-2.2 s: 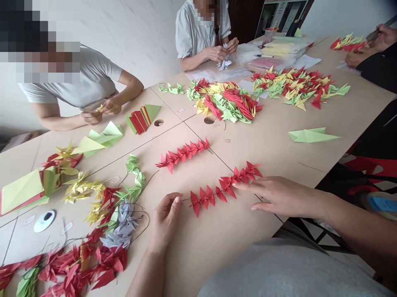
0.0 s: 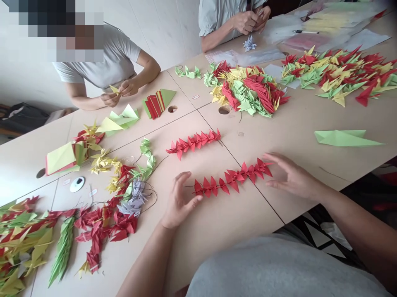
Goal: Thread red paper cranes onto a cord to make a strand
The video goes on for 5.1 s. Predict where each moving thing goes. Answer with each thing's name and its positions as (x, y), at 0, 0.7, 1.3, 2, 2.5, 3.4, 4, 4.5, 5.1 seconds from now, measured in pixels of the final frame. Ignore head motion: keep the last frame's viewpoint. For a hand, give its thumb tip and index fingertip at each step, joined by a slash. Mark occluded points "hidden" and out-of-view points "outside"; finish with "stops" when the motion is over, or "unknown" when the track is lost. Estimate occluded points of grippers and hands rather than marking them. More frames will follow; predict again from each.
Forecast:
left hand: (199, 195)/(190, 175) (204, 211)/(189, 193) (208, 204)/(196, 189) (207, 205)/(195, 188) (215, 203)/(204, 185) (223, 201)/(215, 186) (230, 200)/(223, 184) (244, 198)/(236, 183) (250, 187)/(240, 176)
right hand: (265, 177)/(263, 153) (273, 175)/(267, 152) (275, 172)/(270, 150) stops

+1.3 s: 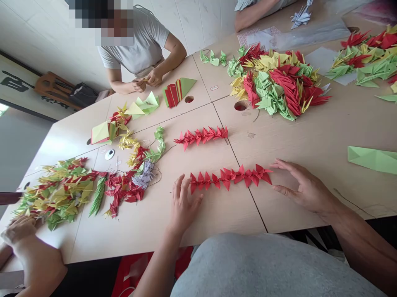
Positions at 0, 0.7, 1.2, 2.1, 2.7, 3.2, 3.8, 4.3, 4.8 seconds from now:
left hand: (200, 194)/(192, 179) (197, 194)/(191, 178) (205, 195)/(199, 177) (212, 195)/(208, 180) (219, 196)/(216, 181) (232, 197)/(229, 183) (240, 190)/(235, 177) (252, 187)/(246, 174) (267, 192)/(259, 177)

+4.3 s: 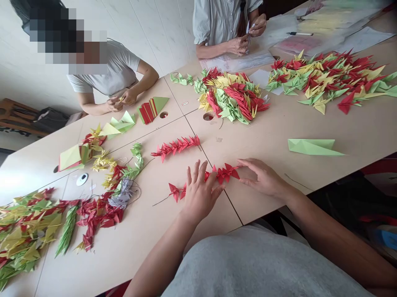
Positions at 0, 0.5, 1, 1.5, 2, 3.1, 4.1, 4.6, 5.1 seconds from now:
strand of red paper cranes: (207, 177) (207, 177) (207, 177) (204, 180) (193, 171) (180, 168) stops
left hand: (223, 186)/(218, 175) (234, 187)/(228, 176) (207, 197)/(200, 175) (201, 191)/(197, 177) (188, 180)/(187, 171) (165, 180)/(161, 172) (165, 179)/(161, 173) (163, 179)/(158, 171) (156, 184)/(155, 171)
right hand: (239, 177)/(235, 159) (239, 178)/(234, 160) (240, 177)/(235, 161) (228, 179)/(224, 160) (212, 168)/(203, 161) (204, 162)/(197, 154) (205, 160)/(202, 159) (206, 157)/(204, 158) (207, 159)/(204, 156)

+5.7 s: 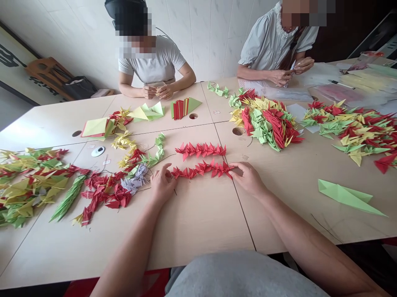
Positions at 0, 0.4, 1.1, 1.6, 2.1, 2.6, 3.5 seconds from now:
left hand: (173, 179)/(172, 165) (171, 175)/(168, 162) (167, 168)/(169, 154) (167, 172)/(169, 158) (160, 182)/(165, 169) (159, 181)/(164, 172) (272, 261)/(275, 249)
right hand: (231, 171)/(228, 167) (231, 171)/(228, 167) (231, 171)/(228, 166) (231, 171)/(229, 166) (232, 171)/(229, 166) (232, 171)/(228, 167) (242, 174)/(230, 164)

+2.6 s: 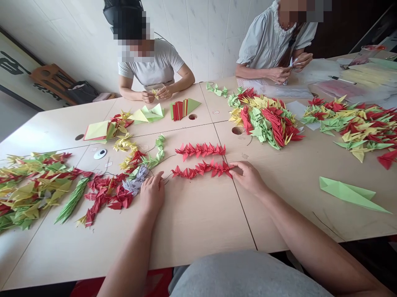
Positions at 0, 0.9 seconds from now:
left hand: (159, 182)/(164, 173) (273, 260)/(277, 248)
right hand: (231, 170)/(228, 166) (242, 173)/(230, 163)

